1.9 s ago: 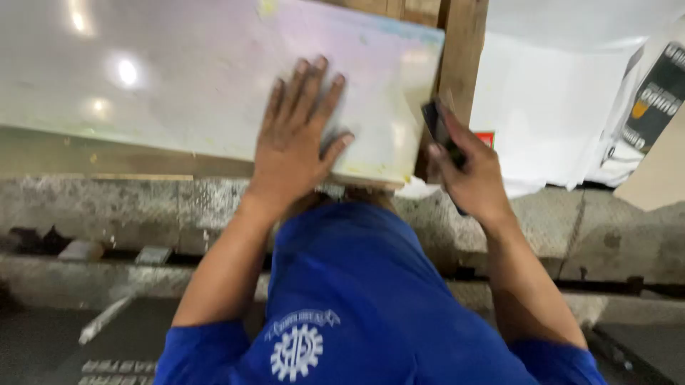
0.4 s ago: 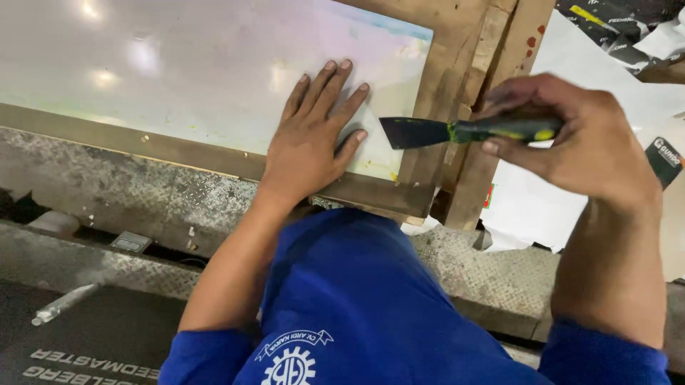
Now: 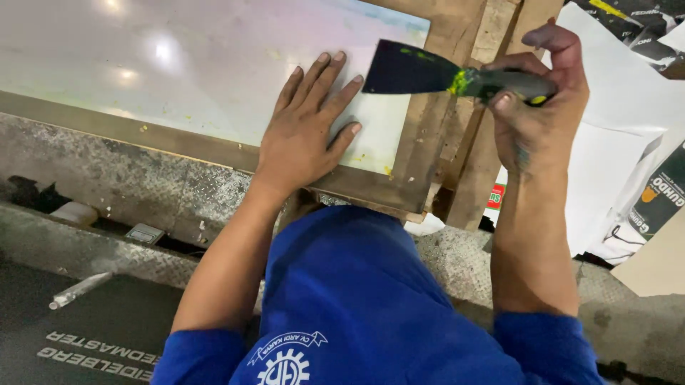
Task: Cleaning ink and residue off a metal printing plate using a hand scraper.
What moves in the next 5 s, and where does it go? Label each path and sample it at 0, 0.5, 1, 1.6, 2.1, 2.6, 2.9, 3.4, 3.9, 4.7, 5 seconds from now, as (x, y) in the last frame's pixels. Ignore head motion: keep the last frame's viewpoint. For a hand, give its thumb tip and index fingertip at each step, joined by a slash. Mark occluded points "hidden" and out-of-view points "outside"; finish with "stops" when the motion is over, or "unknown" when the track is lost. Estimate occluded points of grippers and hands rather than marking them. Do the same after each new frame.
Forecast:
hand scraper with black and yellow-green handle: (462, 82) (455, 128) (425, 124) (421, 111) (409, 117) (406, 116) (401, 118) (414, 114) (411, 116) (406, 119) (419, 98)
left hand: (355, 125)/(353, 83) (361, 142)/(354, 79) (362, 152)/(353, 80) (360, 153)/(352, 81) (364, 152)/(355, 80) (365, 151)/(358, 79) (364, 151)/(357, 79) (366, 152)/(360, 79) (366, 155)/(360, 82) (367, 154)/(361, 80) (356, 131)/(363, 81)
right hand: (496, 100)/(536, 37) (482, 134)/(520, 106) (407, 101)/(430, 87) (396, 85)/(424, 72) (378, 98)/(408, 86) (381, 94)/(410, 62) (374, 97)/(397, 88) (386, 96)/(411, 72) (382, 92)/(406, 81) (381, 91)/(403, 83) (397, 66)/(425, 54)

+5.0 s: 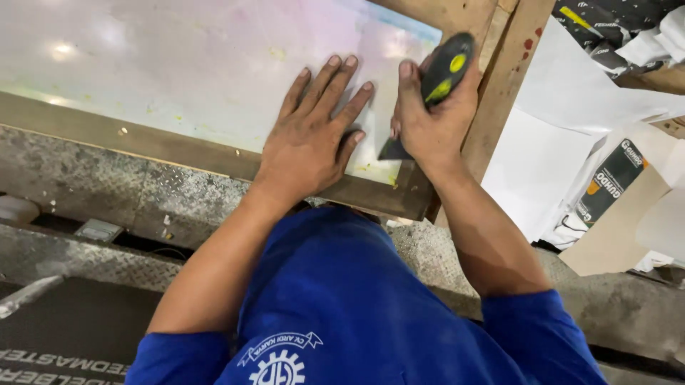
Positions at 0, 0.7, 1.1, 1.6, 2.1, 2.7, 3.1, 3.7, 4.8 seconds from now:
hand scraper with black and yellow-green handle: (427, 103) (422, 98) (411, 106) (406, 103) (404, 109) (409, 106) (404, 114) (397, 110) (391, 107)
left hand: (361, 134)/(371, 82) (362, 134)/(367, 83) (360, 136)/(366, 83) (364, 136)/(369, 85) (360, 136)/(367, 86) (363, 141)/(367, 89) (357, 130)/(368, 101) (356, 129)/(365, 101) (360, 130)/(363, 107)
right hand: (406, 68)/(435, 58) (406, 58)/(438, 45) (393, 72)/(433, 41) (387, 68)/(423, 44) (383, 83)/(430, 48) (390, 72)/(428, 49) (387, 79)/(420, 67) (384, 73)/(409, 68) (374, 74)/(414, 43)

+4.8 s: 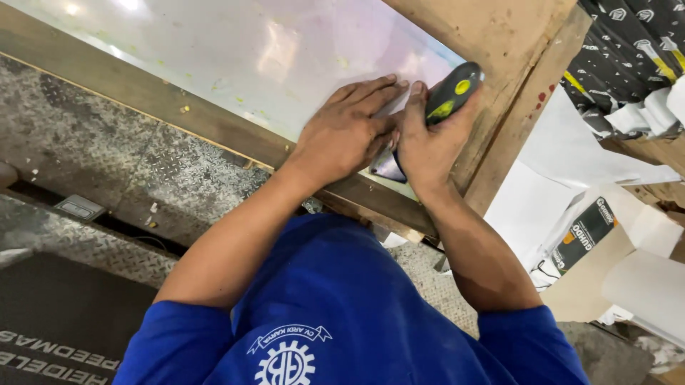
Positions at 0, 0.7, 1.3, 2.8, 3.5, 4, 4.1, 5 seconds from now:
hand scraper with black and yellow-green handle: (426, 122) (431, 116) (406, 124) (411, 128) (426, 132) (427, 132) (429, 134) (439, 131)
left hand: (395, 137)/(401, 117) (394, 138)/(397, 122) (381, 121)/(396, 90) (381, 130)/(395, 104) (378, 127)/(398, 105) (383, 126)/(406, 106) (388, 124)/(405, 107) (380, 126)/(403, 111)
right hand: (418, 88)/(460, 69) (423, 81)/(456, 73) (385, 96)/(418, 69) (387, 100)/(410, 92) (405, 105)/(429, 98) (406, 106)/(425, 99) (407, 110)/(429, 98) (417, 102)/(438, 95)

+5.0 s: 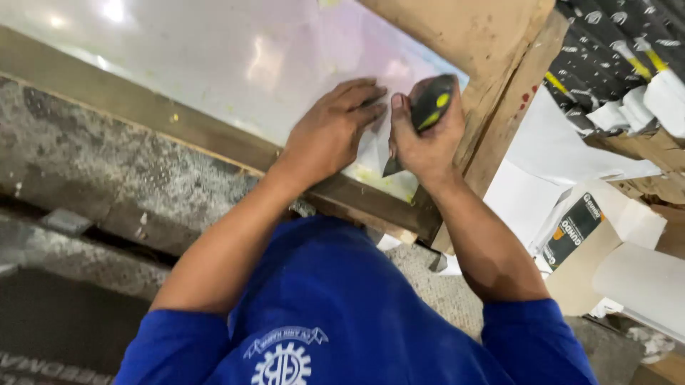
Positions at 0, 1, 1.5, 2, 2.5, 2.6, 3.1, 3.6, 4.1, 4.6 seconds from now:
hand scraper with black and yellow-green handle: (420, 126) (442, 82) (358, 111) (378, 92) (397, 16) (398, 7) (409, 24) (422, 11) stops
left hand: (362, 125)/(383, 108) (262, 74)/(272, 40) (255, 74)/(235, 33) (257, 77)/(240, 41) (254, 73)/(255, 44) (255, 74)/(259, 48) (262, 75)/(262, 47) (265, 71)/(265, 42) (265, 69)/(263, 38) (265, 67)/(264, 35)
right hand: (396, 99)/(417, 92) (422, 44)/(451, 28) (333, 84)/(359, 53) (346, 70)/(368, 50) outside outside outside outside outside outside

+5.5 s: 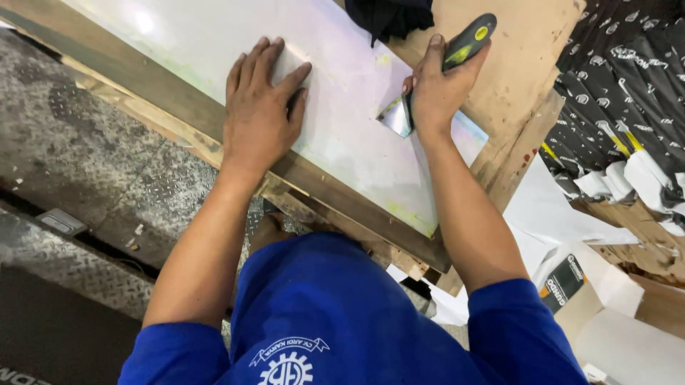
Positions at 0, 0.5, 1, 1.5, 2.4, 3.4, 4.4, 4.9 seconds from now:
hand scraper with black and yellow-green handle: (437, 72) (523, 125) (526, 132) (478, 175) (382, 123) (381, 44) (361, 10) (374, 14)
left hand: (301, 91)/(306, 66) (303, 95)/(306, 70) (307, 94)/(313, 70) (304, 93)/(310, 69) (289, 104)/(290, 76) (265, 111)/(277, 80) (202, 70)/(198, 35) (208, 71)/(203, 32)
right hand: (438, 30)/(472, 22) (528, 96)/(568, 93) (530, 105)/(577, 100) (469, 151)/(492, 147) (375, 85)/(402, 80) outside outside outside

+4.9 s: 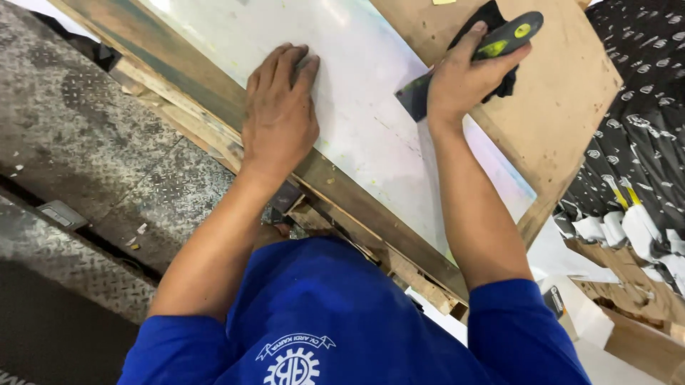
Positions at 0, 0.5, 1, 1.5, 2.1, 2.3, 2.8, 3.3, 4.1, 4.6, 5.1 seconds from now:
hand scraper with black and yellow-green handle: (468, 63) (473, 59) (478, 73) (455, 97) (421, 146) (424, 149) (421, 142) (408, 129) (426, 148) (439, 150) (510, 120)
left hand: (308, 95)/(315, 60) (308, 92)/(315, 59) (304, 90)/(311, 56) (304, 94)/(310, 58) (301, 94)/(307, 60) (299, 95)/(307, 60) (300, 94)/(307, 59) (297, 95)/(306, 59) (303, 87)/(311, 52) (298, 85)/(306, 52) (297, 86)/(306, 53)
right hand: (478, 30)/(531, 34) (475, 27)/(525, 29) (481, 43)/(533, 47) (458, 68)/(499, 67) (424, 104)/(460, 99) (422, 110)/(471, 99) (423, 103)/(456, 97) (403, 101)/(435, 96) (421, 113)/(448, 110) (440, 111)/(478, 105) (527, 92)/(572, 105)

